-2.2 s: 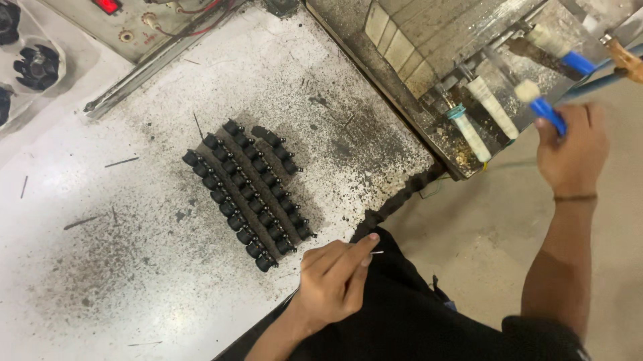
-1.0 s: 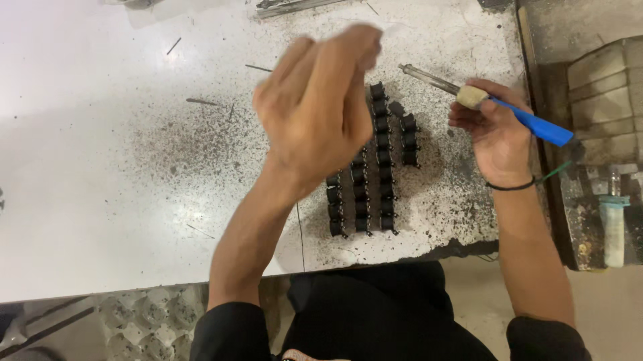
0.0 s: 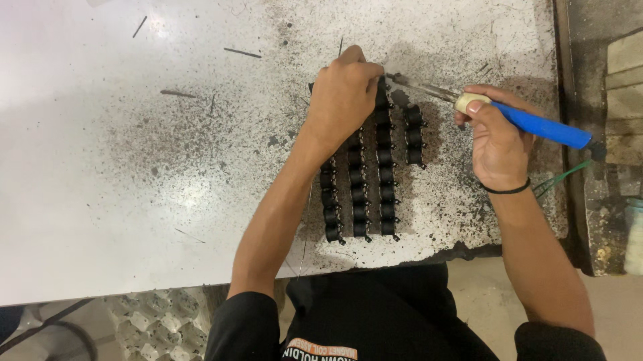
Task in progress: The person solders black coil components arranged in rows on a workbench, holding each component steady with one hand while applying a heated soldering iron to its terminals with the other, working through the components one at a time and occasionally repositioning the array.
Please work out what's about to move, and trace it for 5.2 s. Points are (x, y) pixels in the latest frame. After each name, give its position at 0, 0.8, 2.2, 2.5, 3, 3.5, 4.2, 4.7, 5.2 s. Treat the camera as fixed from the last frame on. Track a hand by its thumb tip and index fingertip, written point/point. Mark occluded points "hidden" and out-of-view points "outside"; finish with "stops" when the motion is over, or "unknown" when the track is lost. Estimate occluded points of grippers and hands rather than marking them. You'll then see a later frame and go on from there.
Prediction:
blue-handled soldering iron: (479, 105) (483, 104) (502, 104) (486, 118) (487, 121) (495, 120) (493, 120) (503, 144) (488, 151)
thin solder wire: (385, 75) (384, 73) (314, 200) (386, 92) (391, 87) (391, 89) (392, 88) (394, 99) (396, 110)
left hand: (375, 74)/(382, 71) (377, 78)/(380, 76) (378, 70)/(378, 69) (374, 95)/(380, 89) (380, 95)/(383, 94) (380, 94)/(386, 90) (386, 87)/(387, 87) (373, 99)/(375, 95) (376, 117)/(389, 107)
right hand: (476, 104)/(471, 91) (481, 100)/(478, 87) (499, 102)/(496, 89) (485, 116)/(479, 103) (486, 119)/(478, 110) (495, 117)/(487, 109) (493, 118)/(487, 108) (519, 138)/(511, 126) (496, 147)/(488, 135)

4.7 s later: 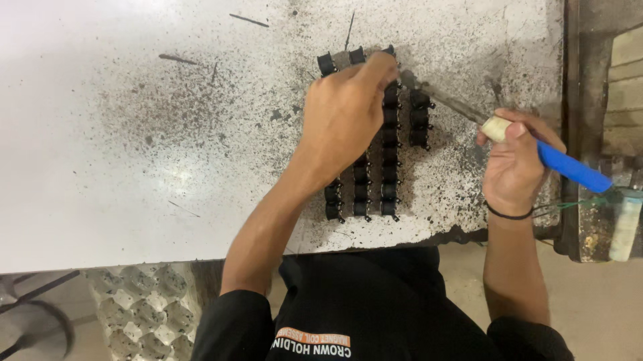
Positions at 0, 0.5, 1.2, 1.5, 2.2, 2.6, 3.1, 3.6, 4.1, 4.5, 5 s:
blue-handled soldering iron: (502, 132) (488, 139) (489, 138) (489, 139) (491, 136) (491, 137) (486, 168) (484, 165) (488, 165) (489, 163) (484, 165)
thin solder wire: (399, 83) (400, 94) hidden hidden (405, 89) (406, 88) (400, 109) (404, 113) stops
left hand: (380, 79)/(382, 75) (379, 100)/(393, 91) (390, 101)/(399, 92) (394, 102)/(401, 92) (390, 97)/(396, 91) (386, 99)/(395, 89) (381, 120)/(391, 108) (386, 120)/(395, 112) (392, 122)/(404, 111) (387, 118)/(396, 112) (386, 118)/(392, 112)
right hand: (518, 127)/(512, 116) (495, 135)/(488, 123) (501, 133)/(490, 123) (501, 132)/(491, 122) (501, 133)/(491, 122) (502, 133)/(490, 124) (494, 166)/(491, 151) (494, 163)/(488, 150) (500, 164)/(493, 152) (500, 163)/(494, 150) (494, 163)/(488, 150)

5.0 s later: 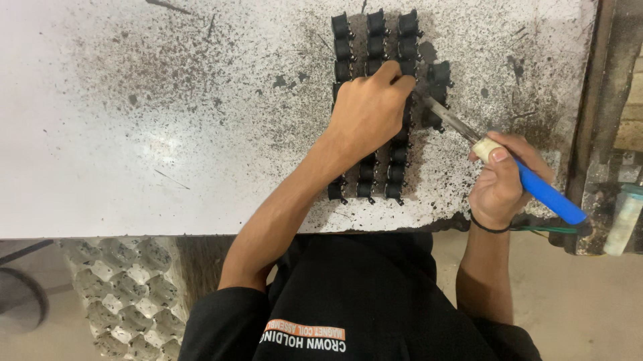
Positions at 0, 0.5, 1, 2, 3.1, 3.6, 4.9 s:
blue-handled soldering iron: (491, 152) (494, 175) (498, 166) (505, 165) (494, 191) (499, 185) (508, 187)
thin solder wire: (416, 86) (412, 109) (418, 113) (415, 109) (413, 134) stops
left hand: (395, 95)/(401, 89) (392, 118)/(402, 107) (398, 123)/(406, 115) (399, 122)/(403, 117) (393, 143)/(404, 134) (397, 145)/(401, 138) (400, 138)/(403, 129)
right hand: (502, 151)/(497, 137) (505, 178)/(502, 161) (515, 167)/(503, 155) (517, 166)/(509, 154) (507, 192)/(501, 179) (514, 185)/(499, 175) (528, 189)/(515, 179)

